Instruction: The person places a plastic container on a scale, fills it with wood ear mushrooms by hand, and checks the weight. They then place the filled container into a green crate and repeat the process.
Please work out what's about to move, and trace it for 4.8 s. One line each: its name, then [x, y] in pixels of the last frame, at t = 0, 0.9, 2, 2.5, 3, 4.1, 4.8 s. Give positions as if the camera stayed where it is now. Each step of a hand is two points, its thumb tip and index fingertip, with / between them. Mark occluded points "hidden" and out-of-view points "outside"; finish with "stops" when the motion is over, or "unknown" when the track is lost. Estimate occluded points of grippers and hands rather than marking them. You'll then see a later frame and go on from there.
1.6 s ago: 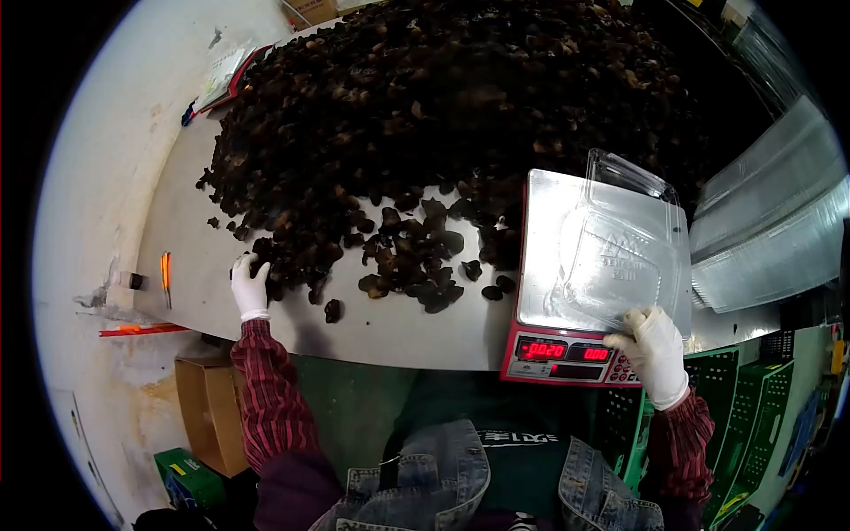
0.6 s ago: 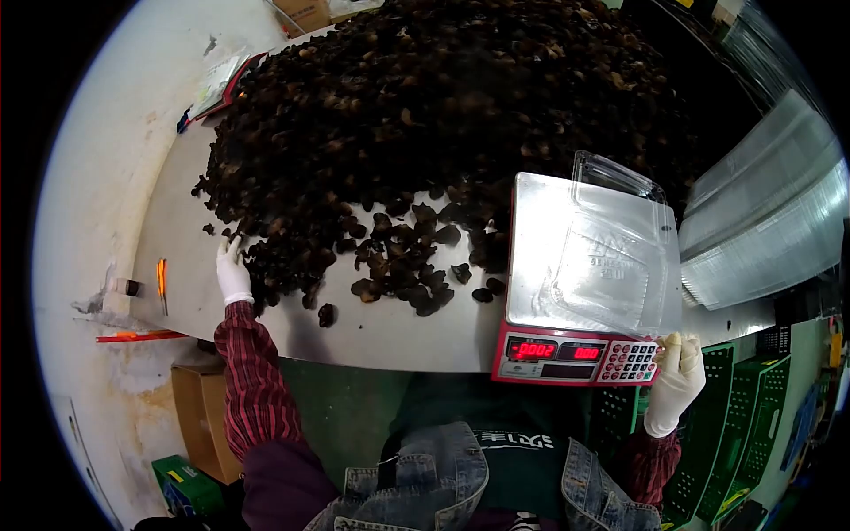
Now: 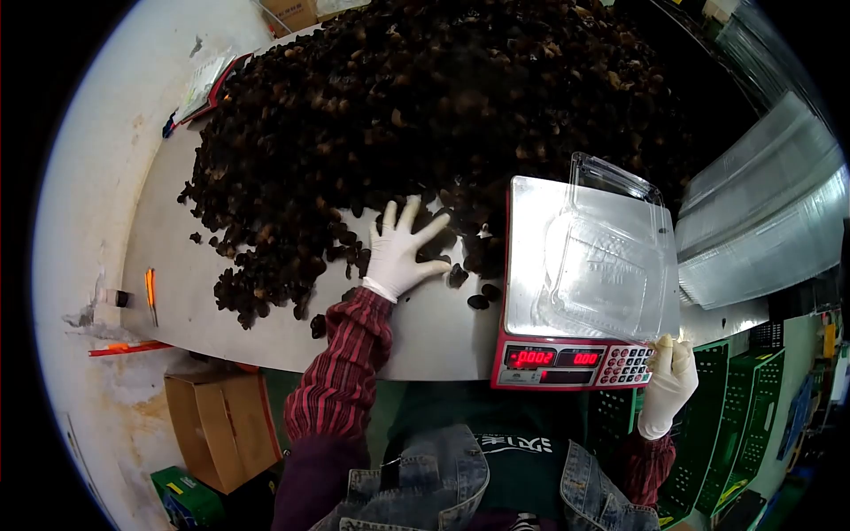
clear plastic clamshell container: [608, 258] [608, 258] [608, 258] [608, 258] [608, 258] [608, 258] [575, 258]
handful of wood ear mushrooms: [414, 250] [590, 282] [577, 284] stops
left hand: [446, 269]/[444, 219] [614, 325]/[640, 291] [375, 244]/[359, 221] [439, 299]/[433, 246] [434, 261]/[429, 246] [385, 267]/[394, 249] [552, 280]/[576, 265]
right hand: [663, 340]/[656, 345] [631, 297]/[633, 284] [654, 304]/[650, 301] [652, 305]/[649, 301] [630, 309]/[635, 299] [671, 311]/[664, 307] [613, 332]/[637, 309]

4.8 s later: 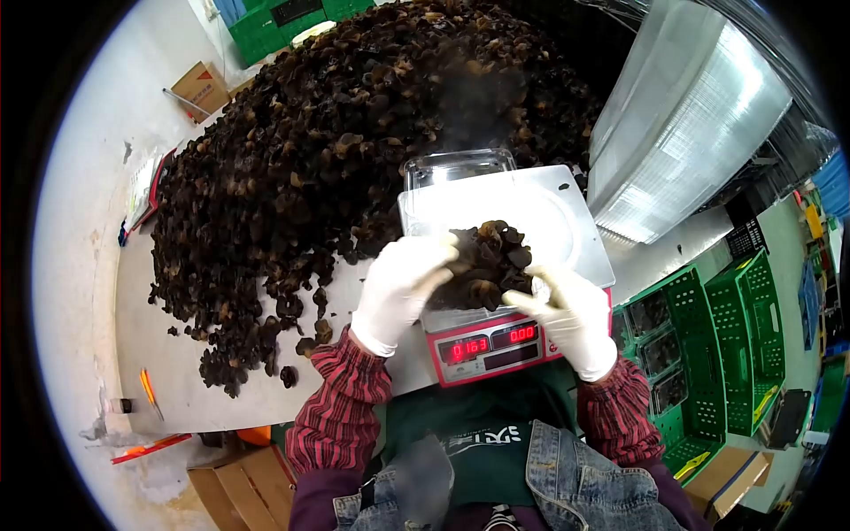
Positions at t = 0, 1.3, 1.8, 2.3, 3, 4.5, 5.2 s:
clear plastic clamshell container: [471, 246] [503, 271] [646, 371] [674, 425] hidden hidden hidden
handful of wood ear mushrooms: [483, 268] [493, 271] [646, 366] [674, 426] hidden hidden hidden
left hand: [439, 274]/[450, 252] [438, 321]/[425, 313] [579, 388]/[584, 360] [530, 384]/[535, 376] [365, 238]/[370, 226] unknown
right hand: [513, 300]/[531, 271] [562, 308]/[557, 283] [683, 403]/[677, 397] [647, 398]/[640, 400] unknown

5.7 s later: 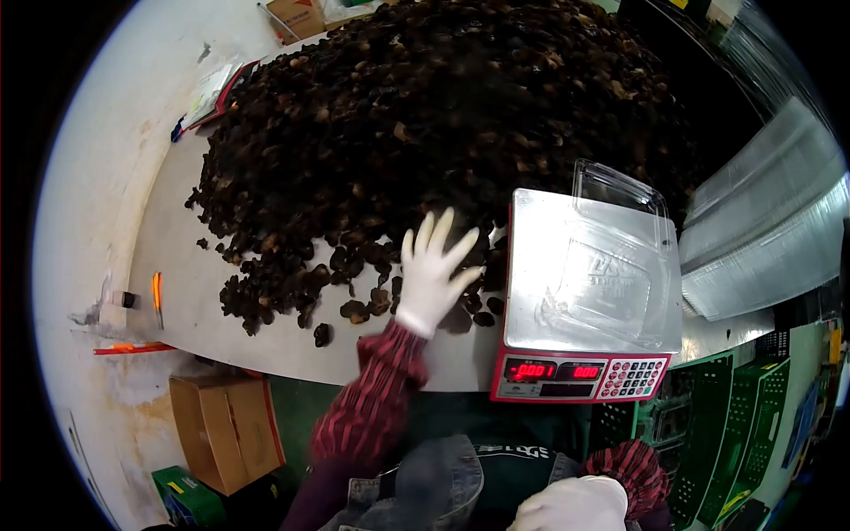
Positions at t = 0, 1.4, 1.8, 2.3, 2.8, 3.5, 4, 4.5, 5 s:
handful of wood ear mushrooms: hidden [464, 296] [453, 265] [603, 287] [599, 298] stops
left hand: [474, 274]/[473, 237] [479, 329]/[489, 297] [463, 280]/[471, 258] [598, 334]/[630, 296] [459, 258]/[449, 221] [546, 249]/[553, 229] [586, 334]/[631, 297] [560, 314]/[581, 287] [472, 316]/[471, 303]
right hand: outside [654, 314]/[664, 304] [654, 315]/[660, 303] [634, 307]/[640, 295] [646, 309]/[644, 300] [645, 312]/[653, 297] [635, 313]/[654, 293] [640, 322]/[661, 296] [654, 341]/[654, 334]

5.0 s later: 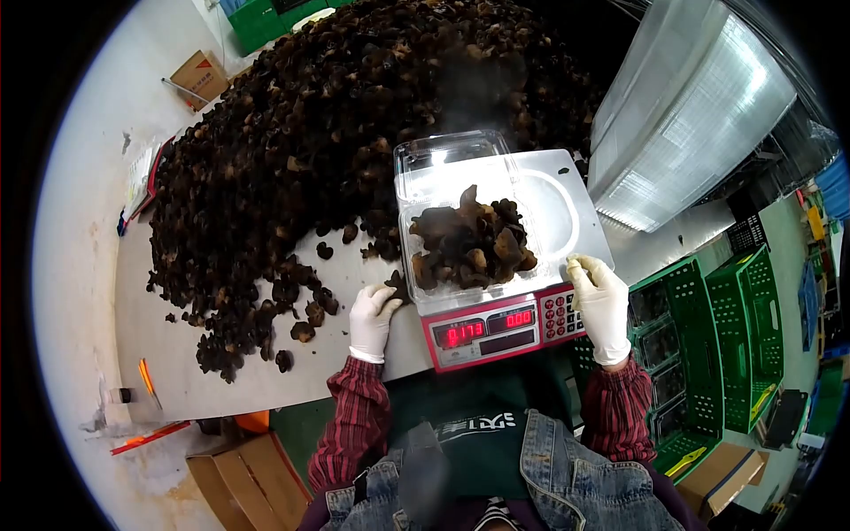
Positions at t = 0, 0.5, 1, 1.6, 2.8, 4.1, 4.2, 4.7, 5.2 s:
clear plastic clamshell container: [464, 222] [464, 222] [464, 222] [464, 222] [464, 222] [583, 284] [665, 321] [624, 417] [633, 404]
handful of wood ear mushrooms: [471, 244] [471, 244] [471, 244] [471, 244] [471, 244] [587, 284] [667, 320] [623, 417] [633, 404]
left hand: [398, 303]/[393, 290] [368, 262]/[359, 245] [390, 243]/[391, 225] [435, 254]/[439, 244] [235, 317]/[223, 300] [474, 319]/[463, 282] [515, 336]/[513, 297] [418, 324]/[426, 312] [373, 221]/[373, 197]
right hand: [571, 266]/[572, 260] [576, 274]/[575, 268] [576, 278]/[577, 272] [447, 290]/[470, 284] [580, 247]/[581, 241] [617, 319]/[614, 289] [687, 350]/[684, 322] [639, 421]/[632, 438] [666, 350]/[669, 344]

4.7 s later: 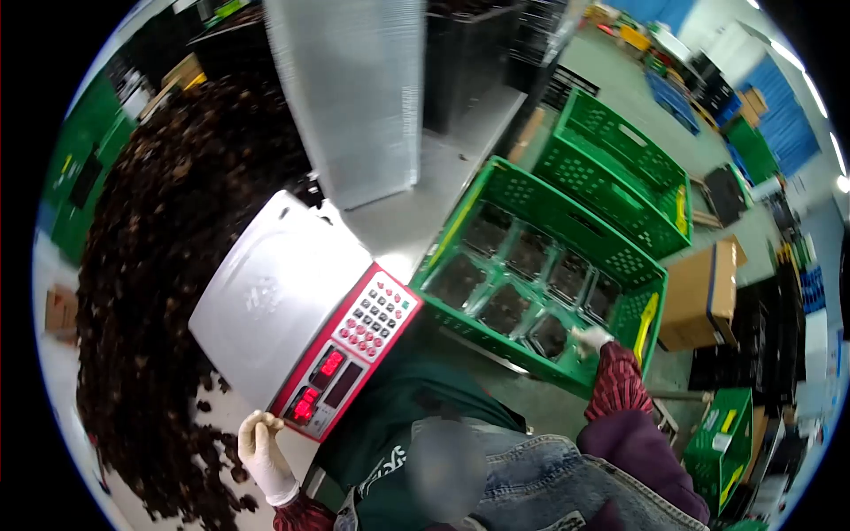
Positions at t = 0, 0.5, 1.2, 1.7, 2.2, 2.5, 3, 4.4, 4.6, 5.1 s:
clear plastic clamshell container: hidden hidden hidden hidden hidden [213, 325] [201, 345] stops
handful of wood ear mushrooms: hidden hidden hidden hidden hidden hidden [252, 410] [205, 340] [267, 311] [257, 330]
left hand: [261, 426]/[259, 413] [196, 370]/[182, 354] [246, 422]/[223, 404] unknown
right hand: [567, 328]/[577, 344] [537, 254]/[535, 247] outside unknown

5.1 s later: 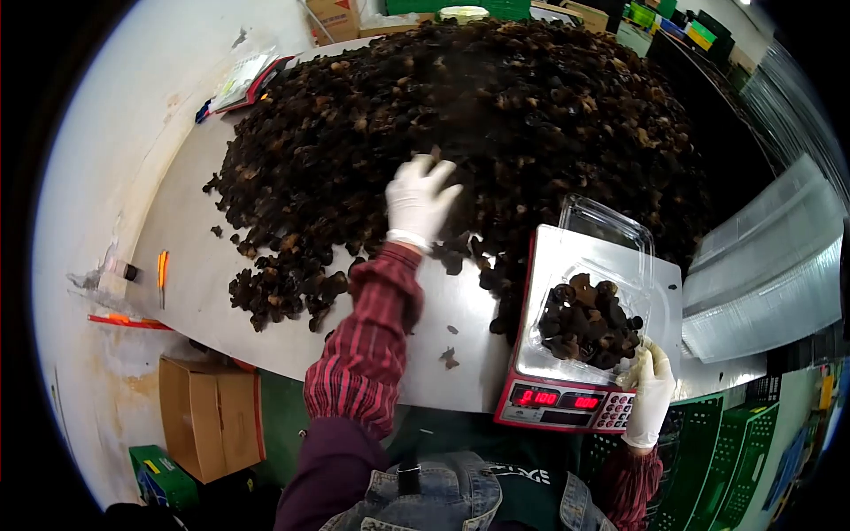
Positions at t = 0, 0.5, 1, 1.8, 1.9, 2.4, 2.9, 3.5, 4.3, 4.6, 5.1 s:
left hand: [456, 187]/[451, 165] [453, 337]/[463, 332] [429, 274]/[446, 256] [289, 287]/[284, 257] [347, 282]/[348, 256] [379, 257]/[386, 235] [401, 288]/[401, 276] [278, 275]/[274, 272] [491, 324]/[502, 289] [457, 287]/[454, 282] [596, 350]/[603, 332]
right hand: [645, 349]/[641, 340] [656, 349]/[651, 343] [661, 353]/[658, 347] [670, 356]/[665, 351] [670, 357]/[665, 350] [680, 366]/[675, 360] [674, 363]/[669, 357] [676, 368]/[671, 362] [660, 365]/[659, 357] [642, 352]/[651, 342] [626, 291]/[614, 271]

